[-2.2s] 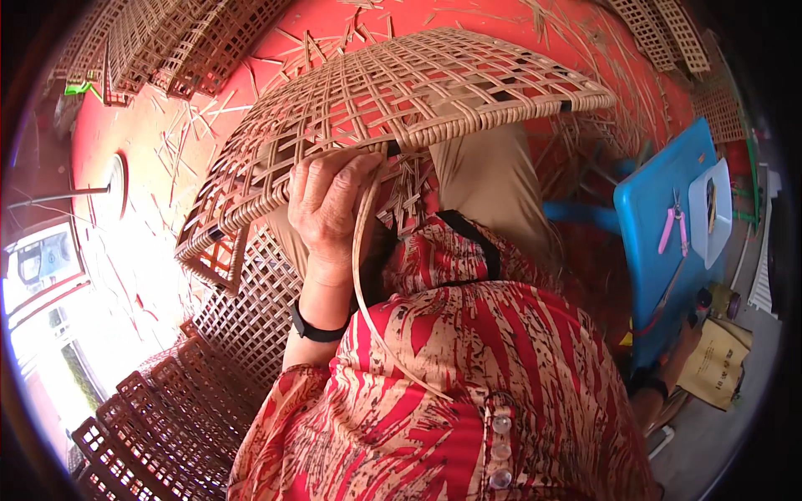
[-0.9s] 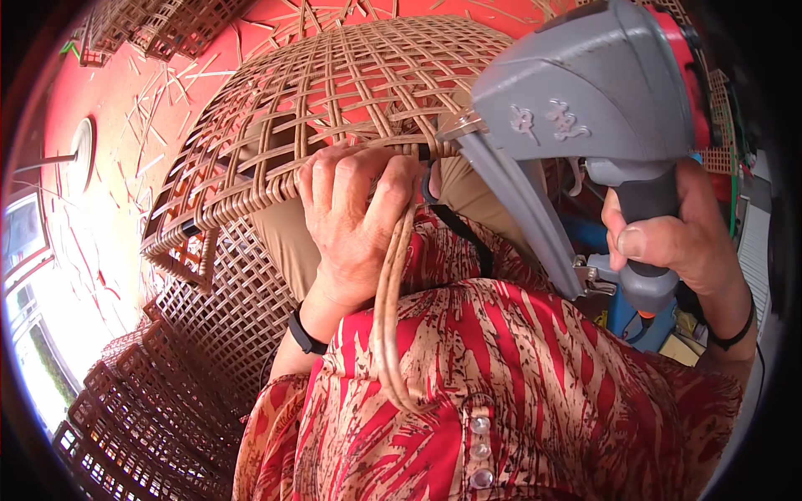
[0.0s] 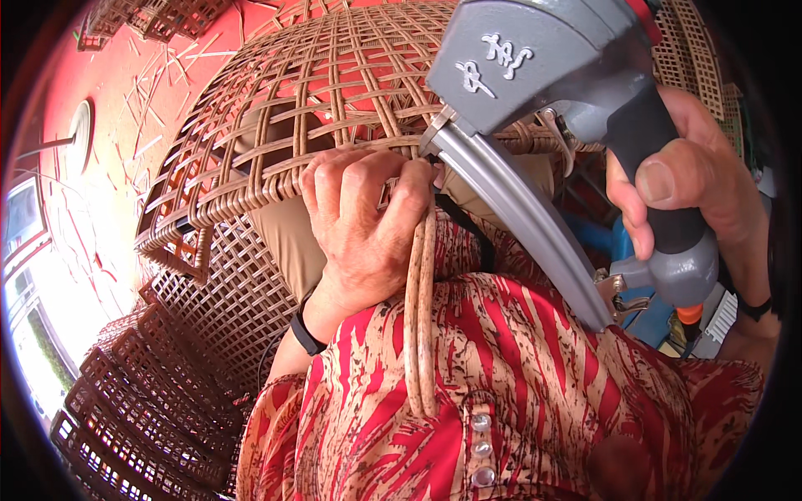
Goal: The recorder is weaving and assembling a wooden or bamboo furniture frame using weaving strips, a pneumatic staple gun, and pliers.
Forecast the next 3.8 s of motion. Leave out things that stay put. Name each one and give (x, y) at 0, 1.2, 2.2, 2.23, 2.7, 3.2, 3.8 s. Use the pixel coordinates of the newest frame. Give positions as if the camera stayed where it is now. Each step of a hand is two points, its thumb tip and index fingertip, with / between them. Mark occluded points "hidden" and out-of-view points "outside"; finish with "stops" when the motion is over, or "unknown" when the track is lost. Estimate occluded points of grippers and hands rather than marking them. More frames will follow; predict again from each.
woven wicker lattice panel: (338, 98) (352, 93) (356, 87) (357, 87) (354, 84) (371, 81) (366, 82)
gray pneumatic staple gun: (570, 119) (571, 115) (584, 109) (585, 109) (580, 101) (646, 84) (597, 106)
pair of tan weaving strips: (420, 301) (477, 294) (482, 289) (482, 289) (496, 290) (476, 289) (469, 283)
left hand: (428, 191)/(426, 164) (422, 190)/(431, 165) (429, 184)/(437, 157) (429, 184)/(437, 158) (435, 185)/(441, 157) (433, 176)/(441, 148) (431, 174)/(439, 144)
right hand: (633, 178)/(593, 145) (600, 136)/(605, 153) (595, 111)/(603, 134) (610, 116)/(612, 137) (585, 92)/(599, 122) (678, 110)/(650, 120) (637, 94)/(622, 106)

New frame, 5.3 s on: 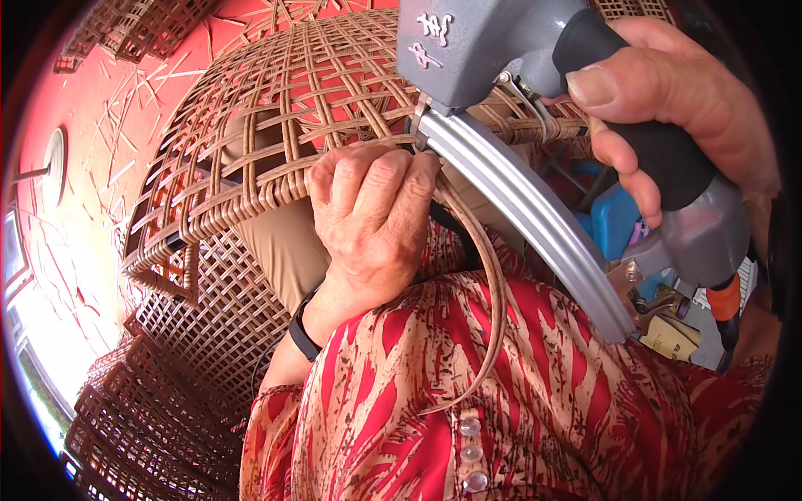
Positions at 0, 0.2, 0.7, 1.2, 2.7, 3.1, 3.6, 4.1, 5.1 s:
woven wicker lattice panel: (333, 98) (335, 97) (336, 98) (338, 97) (381, 87) outside outside outside outside
gray pneumatic staple gun: (549, 90) (551, 91) (543, 97) (538, 97) (658, 274) (622, 267) (632, 271) (666, 290) (666, 290)
pair of tan weaving strips: (496, 286) (497, 286) (496, 286) (496, 286) (399, 238) outside hidden hidden outside
left hand: (419, 192)/(427, 152) (418, 191)/(425, 152) (416, 190)/(424, 154) (417, 189)/(424, 155) (351, 131)/(363, 95) outside unknown
right hand: (566, 74)/(569, 92) (547, 68)/(558, 101) (527, 89)/(548, 111) (527, 135)/(538, 121) (665, 290)/(667, 266) (619, 266)/(635, 253) (619, 272)/(639, 272) (707, 197)/(690, 175) outside

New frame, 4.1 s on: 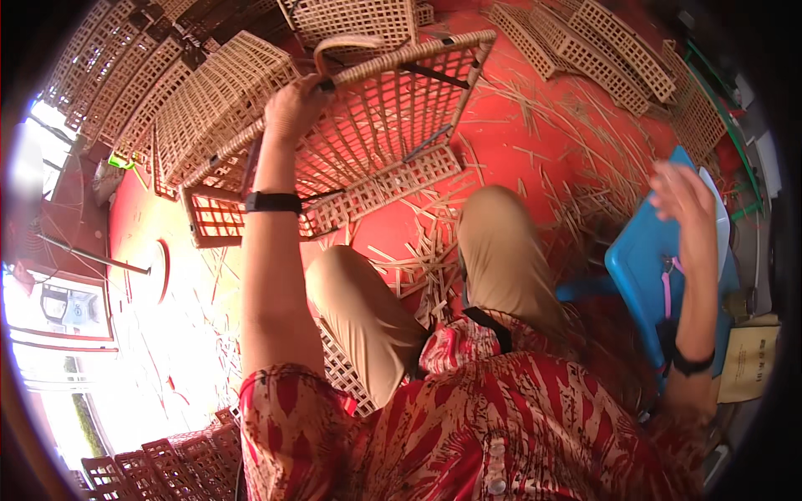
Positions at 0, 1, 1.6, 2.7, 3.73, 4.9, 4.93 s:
woven wicker lattice panel: (351, 138) (339, 142) (345, 137) (400, 205) stops
pair of tan weaving strips: (341, 43) (369, 124) (368, 126) (433, 256) stops
left hand: (330, 94)/(324, 77) (343, 84)/(342, 73) (361, 106)/(342, 80) (429, 240)/(388, 187) (396, 238)/(396, 218) (400, 229)/(405, 215) (399, 229)/(405, 215)
right hand: (679, 179)/(664, 173) (355, 124)/(358, 135) (364, 127)/(374, 125) (427, 251)/(421, 253) (421, 233)/(414, 223) (409, 229)/(399, 228) (409, 229)/(399, 228)

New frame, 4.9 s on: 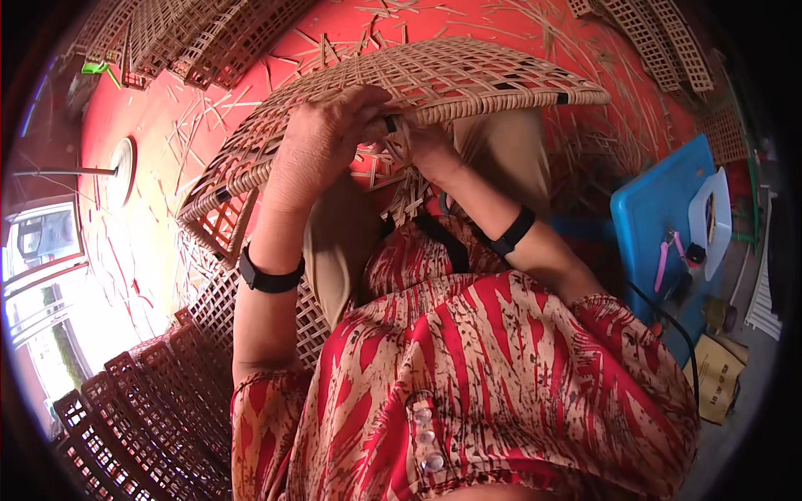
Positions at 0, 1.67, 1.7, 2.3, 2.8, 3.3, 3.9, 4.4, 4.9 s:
woven wicker lattice panel: (378, 83) (374, 86) (375, 86) (374, 86) (372, 87) (371, 87) (368, 87) stops
right hand: (384, 115)/(374, 113) (398, 130)/(384, 128) (400, 129)/(386, 126) (400, 134)/(402, 146) (396, 131)/(390, 131) (398, 131)/(385, 134) (395, 133)/(381, 134) (391, 138)/(380, 138) (386, 142)/(380, 144)

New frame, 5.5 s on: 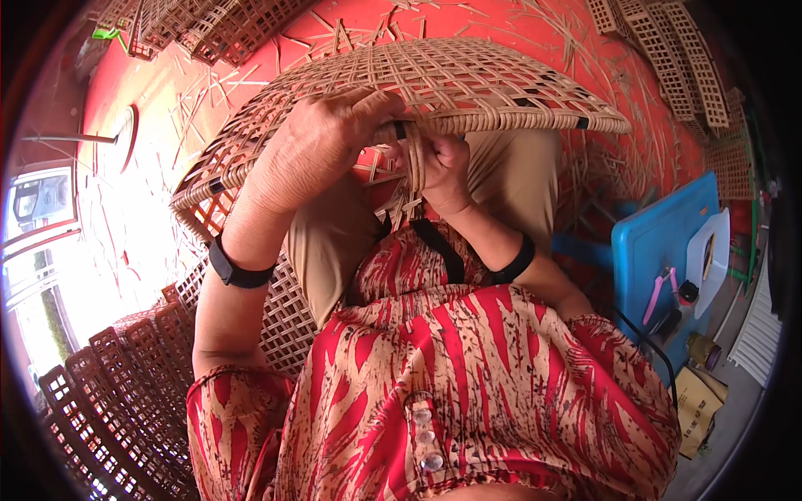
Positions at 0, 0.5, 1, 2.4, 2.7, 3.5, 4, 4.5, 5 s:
woven wicker lattice panel: (386, 85) (389, 84) (389, 84) (389, 89) (386, 91) (387, 90) (368, 107) (368, 107) (361, 99)
pair of tan weaving strips: (415, 160) (415, 163) (414, 166) (410, 166) (410, 165) (399, 112) (410, 81) (410, 92) (429, 86)
left hand: (375, 123)/(392, 110) (372, 120)/(384, 107) (372, 120)/(383, 108) (350, 126)/(361, 112) (365, 127)/(373, 117) (361, 70)/(365, 67) (403, 0)/outside (376, 36)/(376, 17) (403, 131)/(388, 110)
right hand: (406, 137)/(394, 135) (402, 131)/(387, 132) (386, 148)/(372, 150) (412, 125)/(400, 130) (412, 115)/(400, 120) (413, 140)/(404, 146) (403, 41)/(380, 44) (435, 11)/(404, 38) (426, 73)/(429, 80)

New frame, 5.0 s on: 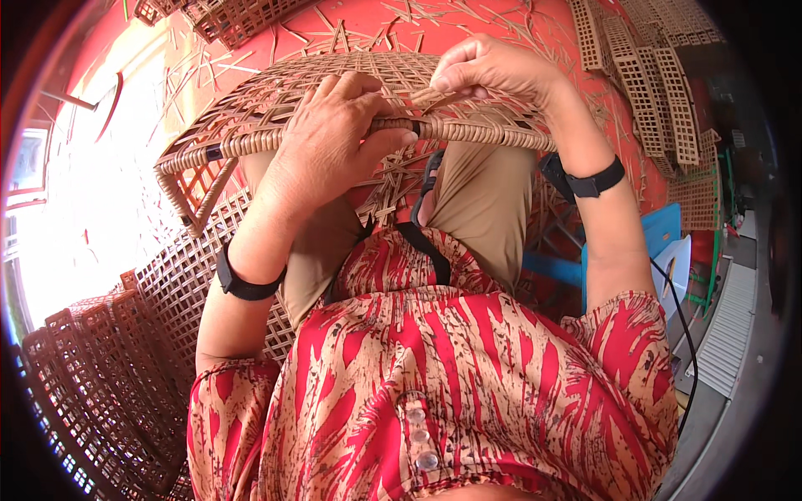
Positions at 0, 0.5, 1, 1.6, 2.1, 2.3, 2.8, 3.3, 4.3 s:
woven wicker lattice panel: (370, 98) (373, 97) (374, 98) (373, 99) (375, 97) (375, 97) (384, 90) (380, 100) (379, 133)
pair of tan weaving strips: (432, 98) (411, 110) (401, 112) (393, 115) (394, 114) (399, 113) (398, 102) (390, 141) (403, 239)
left hand: (403, 136)/(389, 114) (377, 117)/(374, 115) (380, 114)/(376, 111) (376, 113)/(370, 111) (369, 111)/(366, 102) (381, 117)/(374, 91) (376, 129)/(378, 122) (336, 168)/(342, 165) (363, 352)/(384, 323)
right hand: (433, 84)/(432, 92) (409, 108)/(423, 111) (405, 114)/(405, 114) (397, 117)/(387, 114) (374, 110)/(359, 106) (365, 98)/(342, 92) (383, 67)/(384, 46) (400, 155)/(408, 118) (388, 170)/(399, 139)

